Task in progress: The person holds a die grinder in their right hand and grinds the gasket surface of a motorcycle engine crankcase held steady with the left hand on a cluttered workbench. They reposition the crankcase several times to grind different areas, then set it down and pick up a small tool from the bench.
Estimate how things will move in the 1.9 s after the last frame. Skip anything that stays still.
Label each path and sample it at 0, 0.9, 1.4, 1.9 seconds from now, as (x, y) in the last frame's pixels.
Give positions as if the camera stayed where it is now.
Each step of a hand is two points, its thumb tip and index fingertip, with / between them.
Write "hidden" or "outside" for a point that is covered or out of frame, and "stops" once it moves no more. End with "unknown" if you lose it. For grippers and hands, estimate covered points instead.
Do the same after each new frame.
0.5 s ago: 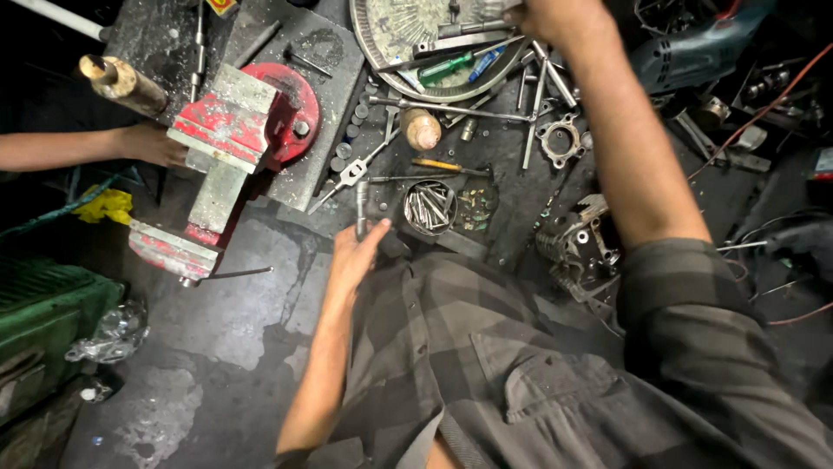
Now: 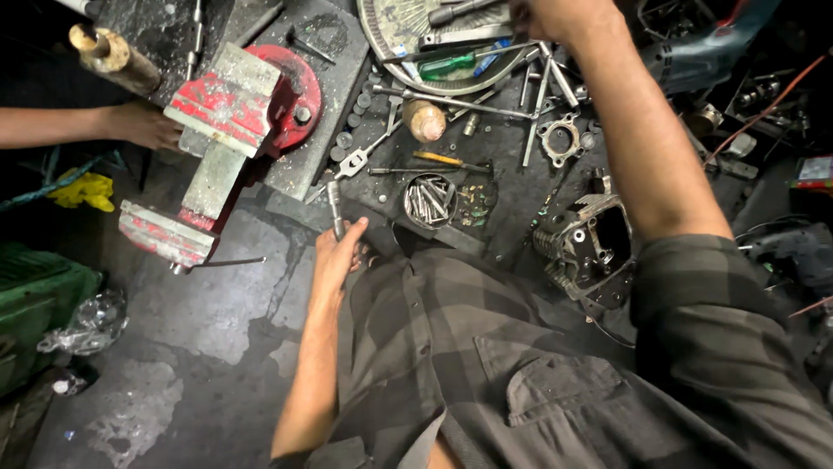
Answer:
short silver cylindrical metal tool: (336, 210) (353, 192) (366, 187) (369, 185)
left hand: (363, 223)/(352, 239) (376, 209)/(367, 228) (386, 205)/(372, 222) (387, 207)/(377, 220)
right hand: (523, 36)/(509, 16) (427, 199)/(433, 186) (437, 207)/(437, 194) (432, 182)/(435, 173)

